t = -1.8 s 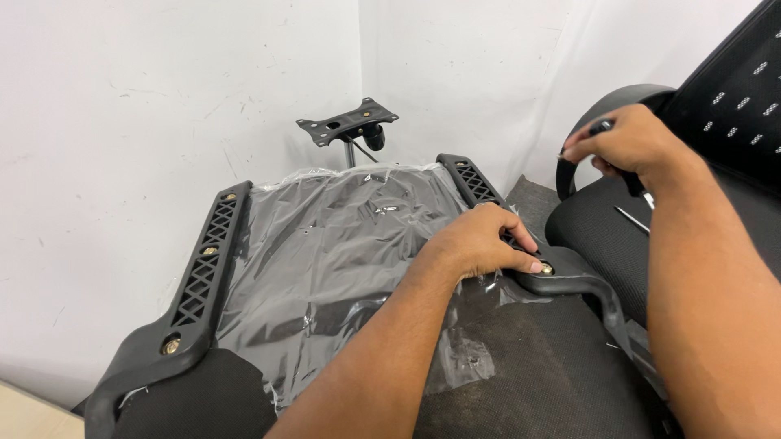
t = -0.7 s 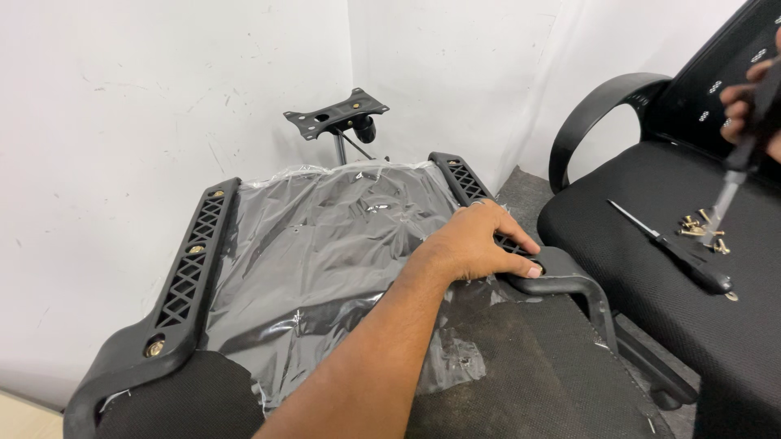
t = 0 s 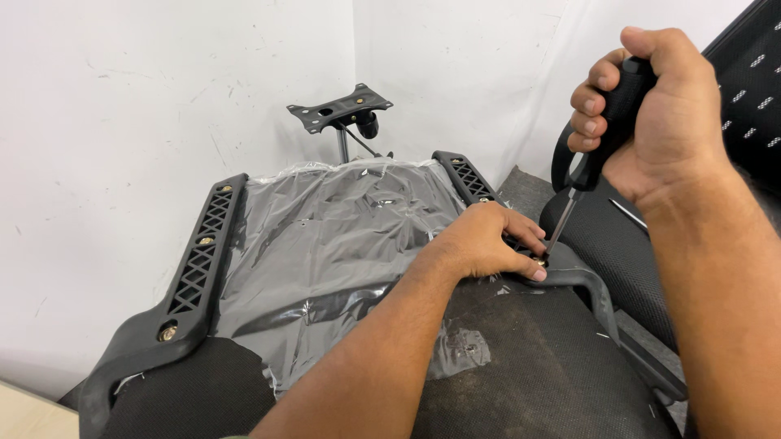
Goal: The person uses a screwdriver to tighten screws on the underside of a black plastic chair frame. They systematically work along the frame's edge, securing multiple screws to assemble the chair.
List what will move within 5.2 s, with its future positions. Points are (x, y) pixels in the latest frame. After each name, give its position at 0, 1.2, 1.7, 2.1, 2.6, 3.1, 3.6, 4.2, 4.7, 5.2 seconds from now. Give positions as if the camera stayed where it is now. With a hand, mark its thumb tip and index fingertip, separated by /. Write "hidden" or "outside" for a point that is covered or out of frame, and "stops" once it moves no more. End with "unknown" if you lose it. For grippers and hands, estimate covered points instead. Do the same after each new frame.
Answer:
black-handled screwdriver: (588, 168) (588, 166) (566, 168) (556, 166) (572, 167) (563, 166) (579, 165) stops
right hand: (634, 33)/(621, 74) (636, 40)/(619, 81) (599, 44)/(577, 87) (572, 50)/(542, 73) (607, 81)/(591, 61) (599, 79)/(574, 63) (636, 62)/(611, 68) (629, 66)/(608, 62) (648, 48)/(612, 63) (652, 48)/(611, 57)

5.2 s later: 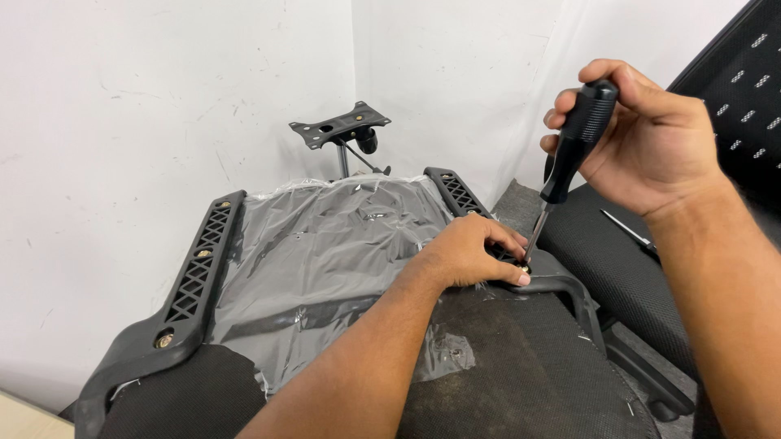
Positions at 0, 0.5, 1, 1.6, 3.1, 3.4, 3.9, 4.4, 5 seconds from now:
black-handled screwdriver: (561, 177) (553, 175) (554, 174) (548, 176) (530, 179) (561, 176) (557, 174) (558, 176) (551, 173)
left hand: (523, 285)/(522, 258) (516, 269)/(522, 256) (519, 269)/(522, 256) (523, 276)/(510, 263) (527, 275)/(508, 259) (512, 266)/(516, 262) stops
right hand: (625, 69)/(588, 77) (601, 75)/(573, 80) (593, 74)/(570, 72) (565, 92)/(555, 75) (517, 166)/(511, 94) (566, 124)/(561, 86) (581, 105)/(572, 69) (610, 82)/(578, 58) (577, 100)/(553, 80)

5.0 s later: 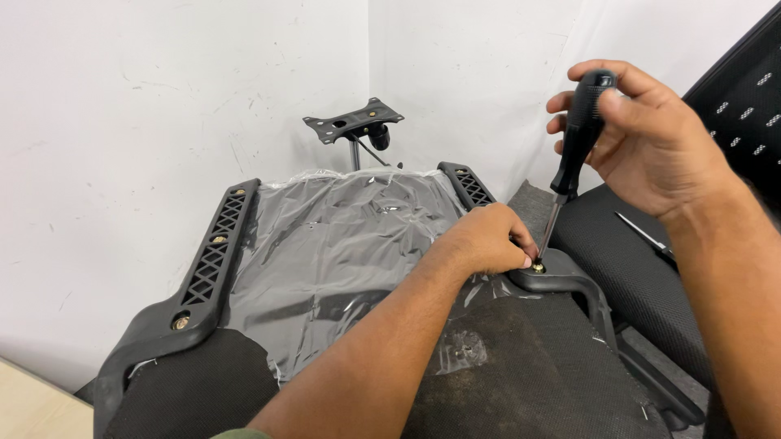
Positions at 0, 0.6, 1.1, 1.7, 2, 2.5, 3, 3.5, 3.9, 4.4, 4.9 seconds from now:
black-handled screwdriver: (567, 171) (585, 156) (458, 166) (372, 181) (374, 184) (343, 187) (237, 181) (239, 189) stops
brass armrest screw: (181, 322) (181, 322) (181, 322) (181, 322) (181, 322) (181, 322) (181, 322) (210, 328) (216, 322) (220, 317) hidden
left hand: (525, 263)/(534, 255) (527, 268)/(536, 254) (384, 136)/(390, 127) (248, 241)/(226, 193) (249, 260)/(231, 246) (294, 309)/(245, 246) (279, 332)/(265, 289) (278, 323)/(267, 292) (278, 322)/(267, 295) (285, 317)/(277, 292) (282, 304)/(278, 297)
right hand: (597, 98)/(573, 77) (616, 78)/(614, 54) (484, 92)/(484, 76) (375, 116)/(377, 94) (373, 120)/(369, 93) (315, 124)/(307, 92) (197, 95)/(200, 50) (207, 122)/(214, 68) (207, 131)/(212, 73) (231, 147)/(218, 76) (237, 137)/(210, 93)

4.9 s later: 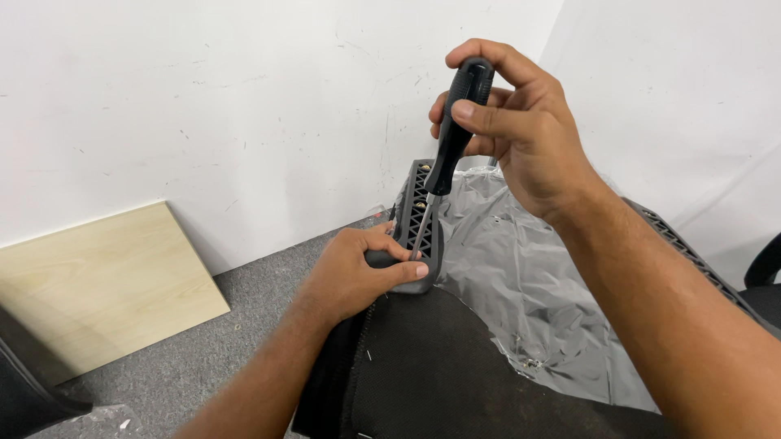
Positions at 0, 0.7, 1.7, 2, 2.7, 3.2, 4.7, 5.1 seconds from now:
black-handled screwdriver: (444, 165) (452, 170) (450, 173) (458, 179) (438, 162) stops
left hand: (423, 275)/(415, 267) (425, 270)/(413, 269) (424, 292)/(412, 265) (425, 293)/(411, 267) (424, 269)/(410, 267) stops
right hand: (462, 113)/(455, 68) (474, 40)/(473, 87) (479, 45)/(482, 93) (492, 54)/(514, 113) (424, 88)/(425, 87) (432, 88)/(436, 64) (453, 92)/(433, 55) (451, 86)/(435, 50)

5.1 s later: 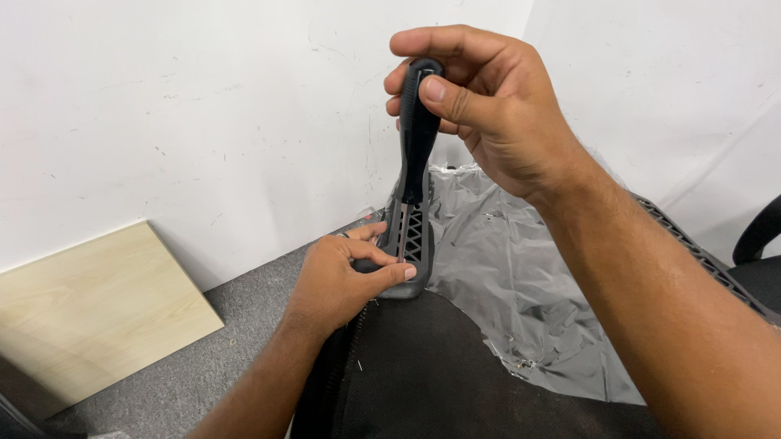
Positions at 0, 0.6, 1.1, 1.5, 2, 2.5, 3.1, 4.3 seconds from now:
right hand: (418, 85)/(399, 49) (417, 88)/(391, 53) (423, 78)/(400, 41) (426, 78)/(405, 53) (422, 77)/(397, 53) (419, 82)/(392, 55) (418, 73)/(391, 64) (441, 65)/(405, 56)

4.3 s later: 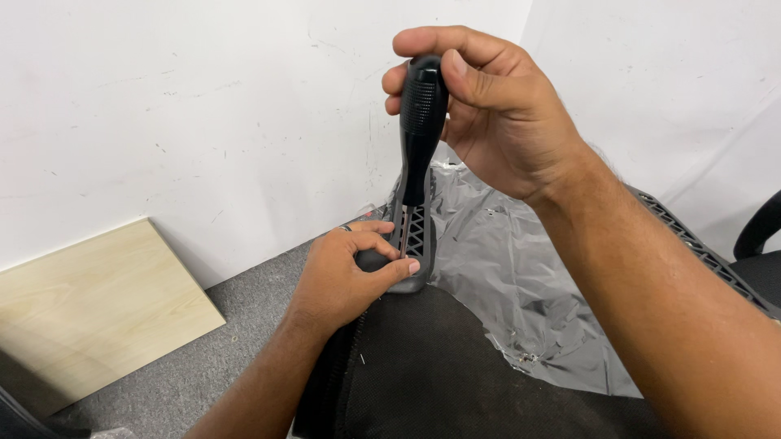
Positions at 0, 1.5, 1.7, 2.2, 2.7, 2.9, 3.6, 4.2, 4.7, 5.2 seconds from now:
left hand: (416, 270)/(399, 270) (413, 269)/(398, 267) (414, 270)/(399, 268) (414, 270)/(399, 268) (414, 270)/(399, 269) (415, 270)/(400, 269) (414, 279)/(395, 268) (424, 290)/(396, 266) stops
right hand: (442, 58)/(405, 49) (403, 77)/(394, 56) (413, 73)/(402, 56) (421, 65)/(405, 52) (445, 39)/(416, 36) (448, 44)/(414, 46) (453, 39)/(413, 45) (466, 37)/(422, 47) (467, 32)/(424, 43) (459, 51)/(425, 48)

